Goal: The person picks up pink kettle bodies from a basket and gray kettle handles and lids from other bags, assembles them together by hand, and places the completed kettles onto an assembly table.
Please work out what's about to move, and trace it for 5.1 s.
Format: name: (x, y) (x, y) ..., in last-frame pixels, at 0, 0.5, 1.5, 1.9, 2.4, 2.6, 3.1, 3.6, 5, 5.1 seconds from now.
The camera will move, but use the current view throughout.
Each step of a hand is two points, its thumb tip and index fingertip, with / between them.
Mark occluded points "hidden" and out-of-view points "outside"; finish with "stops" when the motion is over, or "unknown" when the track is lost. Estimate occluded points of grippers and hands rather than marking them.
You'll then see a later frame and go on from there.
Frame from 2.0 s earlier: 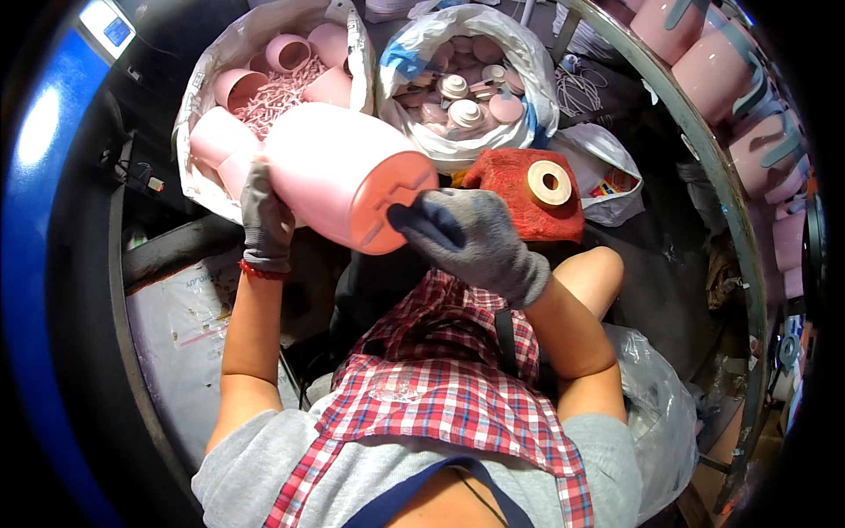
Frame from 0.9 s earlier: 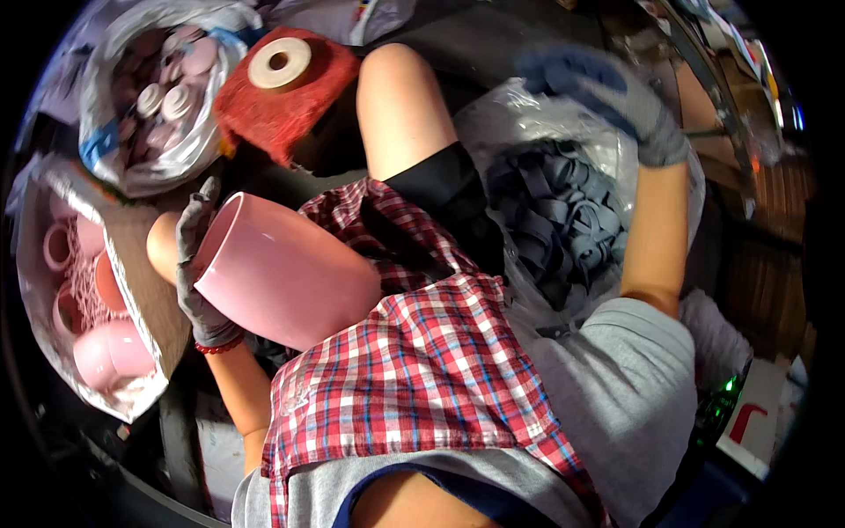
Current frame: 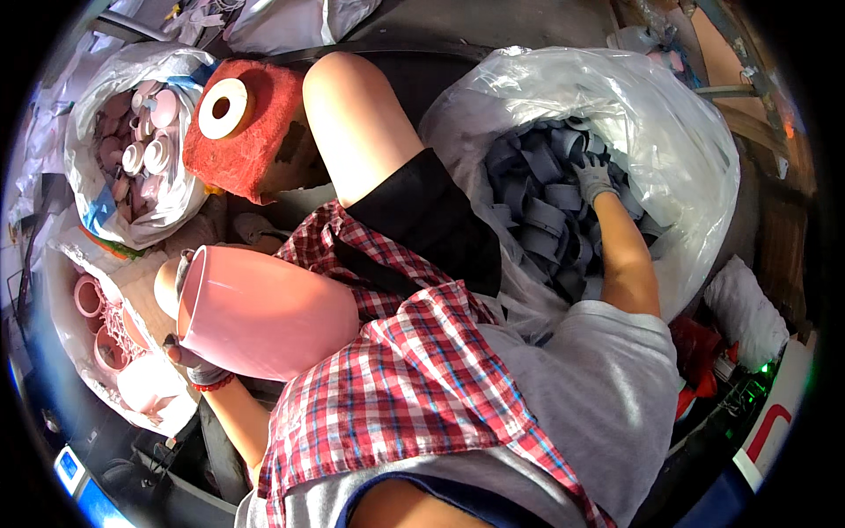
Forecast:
pink kettle body: (267, 313) (267, 314) (256, 321) (274, 343) (297, 329) (292, 330) (280, 332) (267, 331) (207, 174) (195, 196)
gray kettle top with handle: hidden hidden (326, 51) (223, 286) (241, 277) (247, 273) (235, 267) (207, 275) (160, 120) (133, 156)
cream ring-shaped block: (224, 108) (224, 108) (224, 108) (224, 108) (224, 108) (224, 108) (224, 108) (230, 106) (135, 64) (163, 28)
left hand: (163, 346)/(185, 291) (185, 364)/(194, 300) (258, 394)/(206, 253) (262, 394)/(221, 259) (273, 376)/(245, 248) unknown
right hand: (582, 181)/(575, 157) (565, 187)/(581, 172) (400, 26)/outside (207, 279)/(211, 186) (246, 239)/(215, 201) (256, 235)/(224, 197) (247, 220)/(231, 197) (226, 123)/(204, 80) (126, 85)/(111, 34) (148, 53)/(142, 1)

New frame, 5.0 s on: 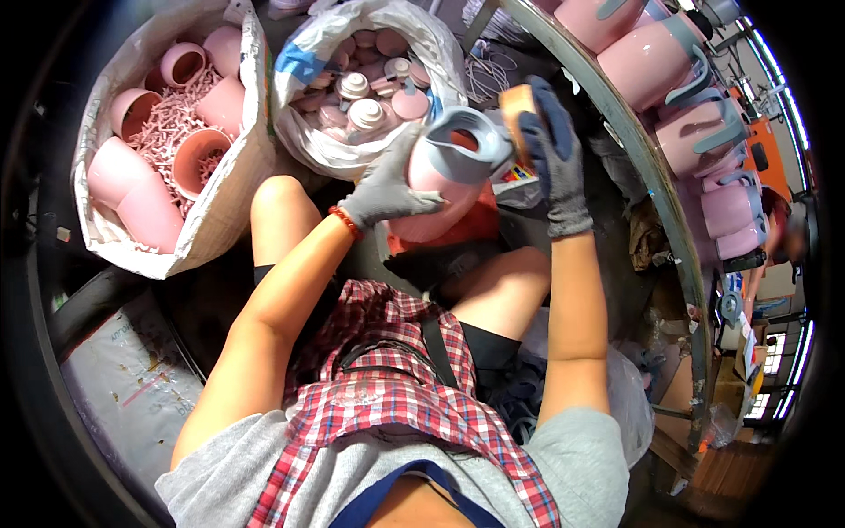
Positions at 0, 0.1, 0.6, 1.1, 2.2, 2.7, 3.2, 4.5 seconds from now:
pink kettle body: (436, 201) (415, 197) (371, 98) (529, 119) (468, 174) (452, 261) (522, 265) (511, 211)
gray kettle top with handle: (465, 145) (429, 126) (292, 48) (511, 52) (365, 143) (396, 197) (436, 180) (373, 149)
pink kettle lid: hidden hidden hidden hidden (336, 146) (354, 141) (401, 130) (335, 144)
cream ring-shaped block: (522, 125) (537, 131) (462, 185) stops
left hand: (438, 201)/(423, 123) (421, 191)/(402, 119) (321, 89)/(330, 78) (415, 118)/(402, 87) (355, 125)/(363, 107) (443, 340)/(487, 310) (393, 138)/(439, 82) (317, 104)/(342, 73)
right hand: (513, 127)/(536, 89) (525, 130)/(548, 99) (462, 149)/(464, 127) (557, 141)/(544, 133) (507, 215)/(512, 198) (473, 209)/(462, 197) (522, 123)/(506, 108) (543, 259)/(537, 241)

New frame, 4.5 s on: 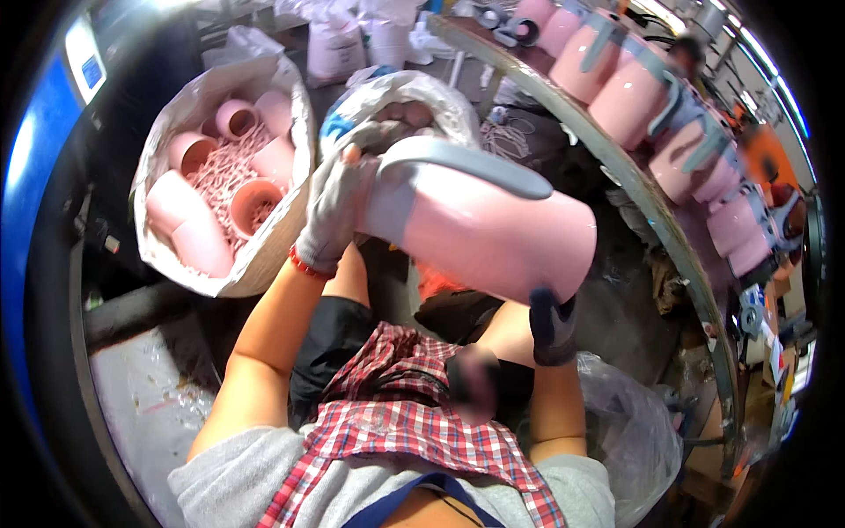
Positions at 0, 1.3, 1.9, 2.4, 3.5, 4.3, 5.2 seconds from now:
pink kettle body: (499, 235) (480, 239) (461, 259) (666, 214) hidden hidden hidden
gray kettle top with handle: (392, 195) (389, 232) (429, 270) (707, 171) hidden hidden hidden
pink kettle lid: (364, 191) (348, 222) (613, 159) (721, 148) hidden hidden hidden
pink kettle body: hidden (181, 428) hidden hidden (243, 455) (330, 332) (369, 338)
left hand: (352, 161)/(367, 140) (358, 204)/(365, 178) (408, 254)/(431, 220) (297, 187)/(296, 148) (220, 413)/(209, 424) (327, 376)/(275, 342) (370, 266)/(391, 250)
right hand: (537, 277)/(531, 264) (519, 295)/(538, 263) (510, 281)/(513, 238) (705, 235)/(709, 221) (673, 151)/(669, 138) (432, 300)/(428, 290) (580, 397)/(585, 389)

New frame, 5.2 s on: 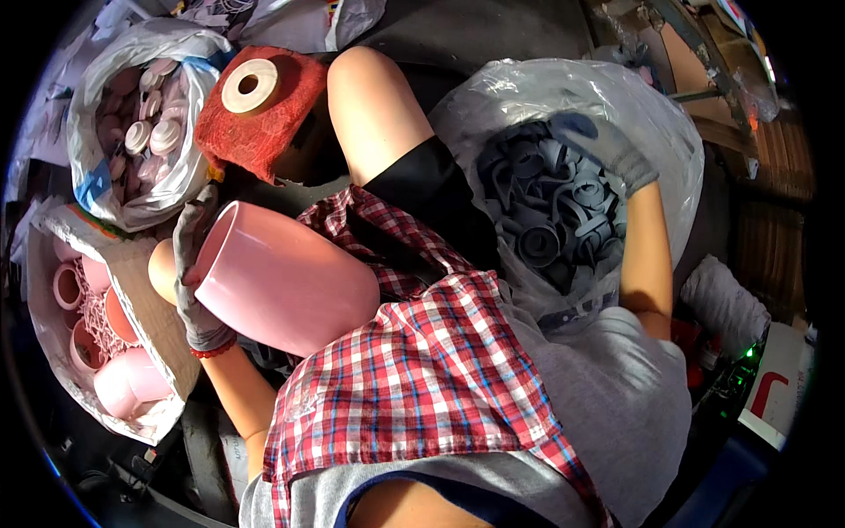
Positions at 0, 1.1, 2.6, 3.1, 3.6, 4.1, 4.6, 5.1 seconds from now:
cream ring-shaped block: (250, 86) (250, 86) (250, 86) (250, 86) (243, 90) outside (106, 113) (229, 82)
pink kettle body: (284, 280) (286, 263) (298, 313) (302, 306) (258, 296) (178, 154) (193, 148) (169, 186)
gray kettle top with handle: hidden (545, 153) (205, 281) (219, 265) (150, 280) (169, 86) (189, 98) (96, 204)
left hand: (179, 279)/(190, 219) (188, 341)/(198, 197) (184, 369)/(166, 234) (221, 327)/(183, 228) (150, 337)/(123, 233) (193, 122)/(131, 81) (221, 139)/(150, 103) (139, 218)/(109, 210)
right hand: (554, 133)/(554, 116) (576, 133)/(574, 112) (227, 201)/(225, 184) (243, 187)/(230, 183) (245, 115)/(224, 67) outside (130, 131)/(93, 86) (230, 88)/(222, 47)

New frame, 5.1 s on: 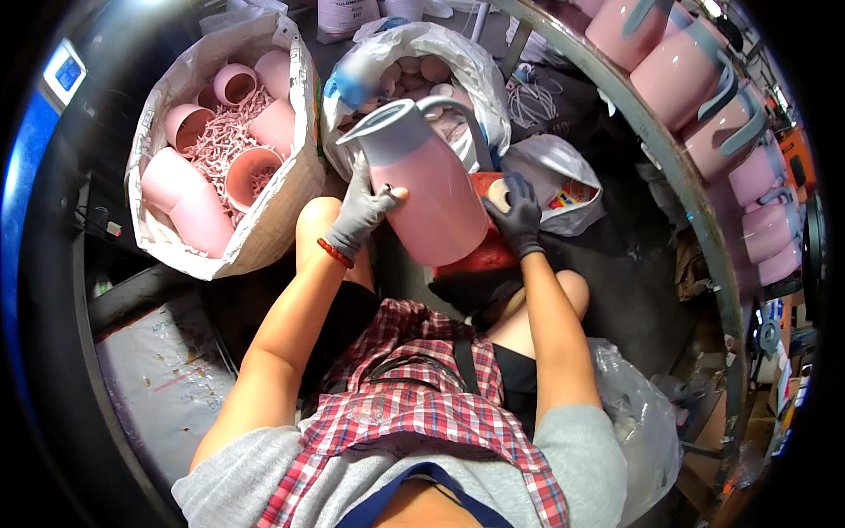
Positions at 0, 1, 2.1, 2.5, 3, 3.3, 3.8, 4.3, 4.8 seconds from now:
pink kettle body: (432, 202) (544, 159) (507, 228) (520, 244) (500, 264) (511, 263) (498, 295) (495, 252) (507, 223)
gray kettle top with handle: (392, 132) (495, 107) (408, 208) (414, 219) (394, 234) (379, 252) (486, 191) (414, 240) (391, 211)
pink kettle lid: hidden hidden (374, 205) (378, 213) (367, 225) (348, 231) (408, 408) (348, 267) (344, 212)
left hand: (406, 188)/(382, 142) (420, 164)/(418, 133) (386, 190)/(396, 161) (369, 172)/(399, 171) (355, 176)/(384, 186) (354, 174)/(393, 186) (437, 395)/(476, 349) (365, 300)/(374, 185) (339, 205)/(352, 154)
right hand: (492, 196)/(516, 171) (587, 175)/(577, 169) (554, 253)/(563, 230) (557, 284)/(579, 262) (553, 304)/(582, 276) (533, 323)/(555, 282) (528, 251)/(517, 234) (551, 232)/(557, 195) (576, 230)/(592, 205)

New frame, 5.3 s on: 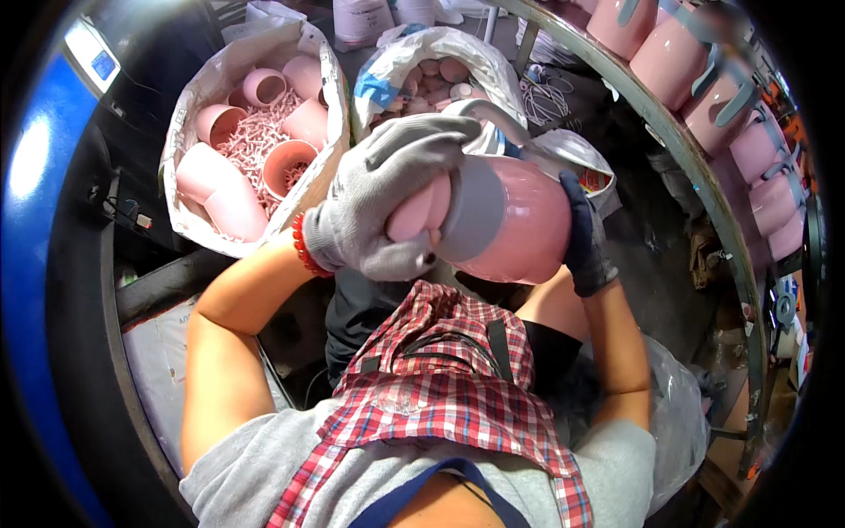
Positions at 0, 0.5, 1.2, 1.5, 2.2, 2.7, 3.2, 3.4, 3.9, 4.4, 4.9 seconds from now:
pink kettle body: (518, 222) (518, 202) (509, 249) (501, 265) (715, 148) hidden hidden hidden hidden hidden hidden
gray kettle top with handle: (469, 209) (403, 207) (462, 223) (455, 247) (763, 93) hidden hidden hidden hidden hidden hidden
pink kettle lid: (420, 209) (376, 210) hidden hidden hidden hidden hidden hidden hidden hidden hidden
pink kettle body: hidden (228, 337) (228, 337) (228, 337) (228, 337) (228, 337) (228, 337) (212, 336) (262, 212) (398, 221) (400, 290)
pink plastic sprue: hidden hidden hidden hidden hidden hidden hidden hidden (278, 197) (388, 191) (400, 267)
left hand: (437, 242)/(462, 154) (384, 156)/(412, 167) (486, 349)/(522, 339) (485, 411)/(511, 392) (191, 196)/(191, 188) (196, 341)/(175, 345) (231, 336)/(204, 325) (214, 344)/(181, 340) (284, 272)/(205, 229) (438, 314)/(419, 260) (383, 309)/(362, 294)
right hand: (564, 181)/(539, 176) (559, 260)/(568, 231) (513, 221)/(495, 219) (499, 225)/(488, 177) (786, 170)/(778, 140) (734, 151)/(736, 139) (754, 149)/(765, 146) (729, 97)/(731, 80) (368, 217)/(398, 160) (416, 205)/(421, 217) (413, 246)/(433, 227)

